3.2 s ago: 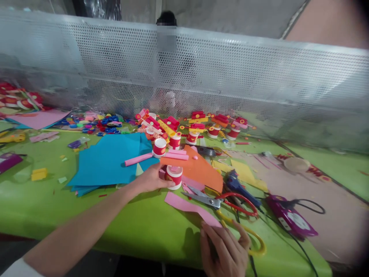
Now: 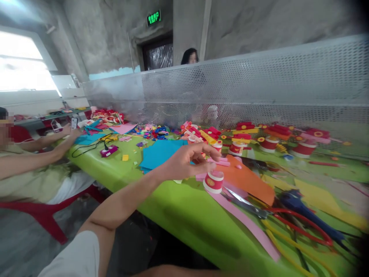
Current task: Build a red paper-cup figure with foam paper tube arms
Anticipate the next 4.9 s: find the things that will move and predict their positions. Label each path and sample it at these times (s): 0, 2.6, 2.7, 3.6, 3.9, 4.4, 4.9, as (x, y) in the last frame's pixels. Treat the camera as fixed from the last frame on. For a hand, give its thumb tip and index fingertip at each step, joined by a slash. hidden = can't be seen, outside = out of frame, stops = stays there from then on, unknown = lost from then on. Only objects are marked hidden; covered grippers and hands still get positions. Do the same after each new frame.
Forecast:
left hand: (216, 168)/(220, 161) (215, 190)/(217, 175) (216, 191)/(217, 175) (171, 158)/(164, 173) (159, 163)/(157, 176) (158, 166)/(156, 164) (171, 178)/(174, 175)

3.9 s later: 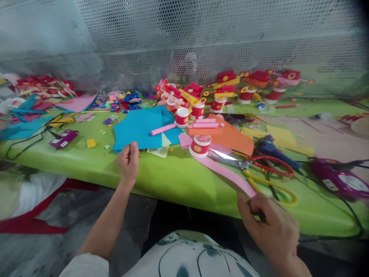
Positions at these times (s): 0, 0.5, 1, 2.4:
left hand: (135, 143)/(137, 158) (136, 146)/(132, 144) (155, 154)/(157, 150) (183, 156)/(177, 135)
right hand: (239, 195)/(255, 215) (217, 180)/(214, 178) (210, 183)/(205, 179) (280, 191)/(281, 191)

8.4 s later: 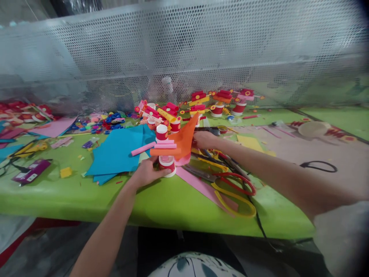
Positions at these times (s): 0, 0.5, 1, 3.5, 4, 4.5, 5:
blue hot glue gun: hidden hidden (245, 162) (291, 156) (223, 163) (227, 156) (229, 156)
right hand: (189, 147)/(189, 141) (190, 143)/(190, 137) (197, 173)/(194, 172) (271, 158)/(271, 164) (220, 169)/(214, 177) (228, 160)/(220, 167) (232, 160)/(223, 167)

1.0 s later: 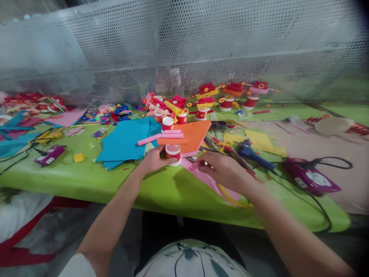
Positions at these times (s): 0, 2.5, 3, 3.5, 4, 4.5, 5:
blue hot glue gun: (252, 155) (303, 149) (229, 154) (234, 148) (236, 148) (239, 148) (240, 150)
pink accordion-folded paper piece: hidden (191, 165) (191, 165) (191, 165) (195, 164) (200, 159) (200, 160)
right hand: (202, 164)/(199, 163) (281, 151)/(281, 157) (225, 159)/(219, 167) (235, 151)/(225, 159) (239, 152)/(228, 159) (240, 152)/(229, 159) (242, 156)/(231, 164)

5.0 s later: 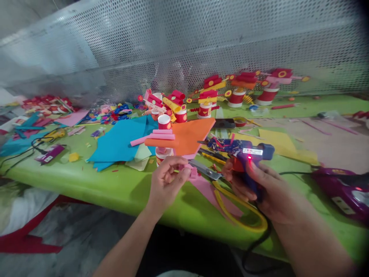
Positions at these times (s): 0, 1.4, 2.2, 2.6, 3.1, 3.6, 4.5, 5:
blue hot glue gun: (243, 154) (235, 168) (235, 167) (240, 165) (243, 162) (234, 167) stops
left hand: (189, 171)/(189, 163) (185, 170)/(183, 156) (183, 166)/(181, 164) (183, 167)/(181, 161) (181, 166)/(177, 164) (182, 170)/(175, 168) stops
right hand: (244, 163)/(230, 172) (233, 176)/(241, 200) (231, 174)/(240, 198) (237, 167)/(233, 190) (243, 165)/(236, 188) (230, 170)/(236, 198) (227, 173)/(239, 201) (229, 174)/(238, 199)

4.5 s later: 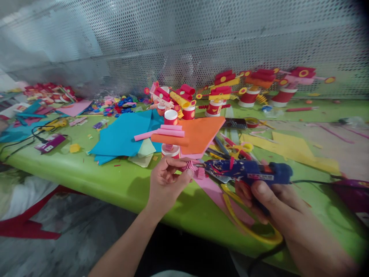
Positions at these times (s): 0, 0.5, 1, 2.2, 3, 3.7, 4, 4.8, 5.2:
blue hot glue gun: (252, 173) (254, 173) (253, 173) (253, 176) (268, 171) (271, 172) stops
pink accordion-folded paper piece: (190, 166) (191, 167) (190, 167) (188, 166) (189, 174) (192, 180) (192, 182) (193, 177) (196, 180)
left hand: (192, 170)/(185, 168) (193, 172)/(186, 169) (193, 172)/(186, 169) (191, 172)/(184, 168) (196, 178)/(189, 171) (198, 186)/(192, 182) (199, 187)/(195, 179) (202, 184)/(183, 166) (202, 190)/(199, 187)
right hand: (246, 179)/(256, 209) (248, 179)/(253, 207) (248, 178)/(251, 205) (251, 180)/(256, 212) (271, 175)/(254, 200) (270, 175)/(254, 199) (267, 174)/(254, 199) (270, 174)/(256, 199) (278, 177)/(251, 190)

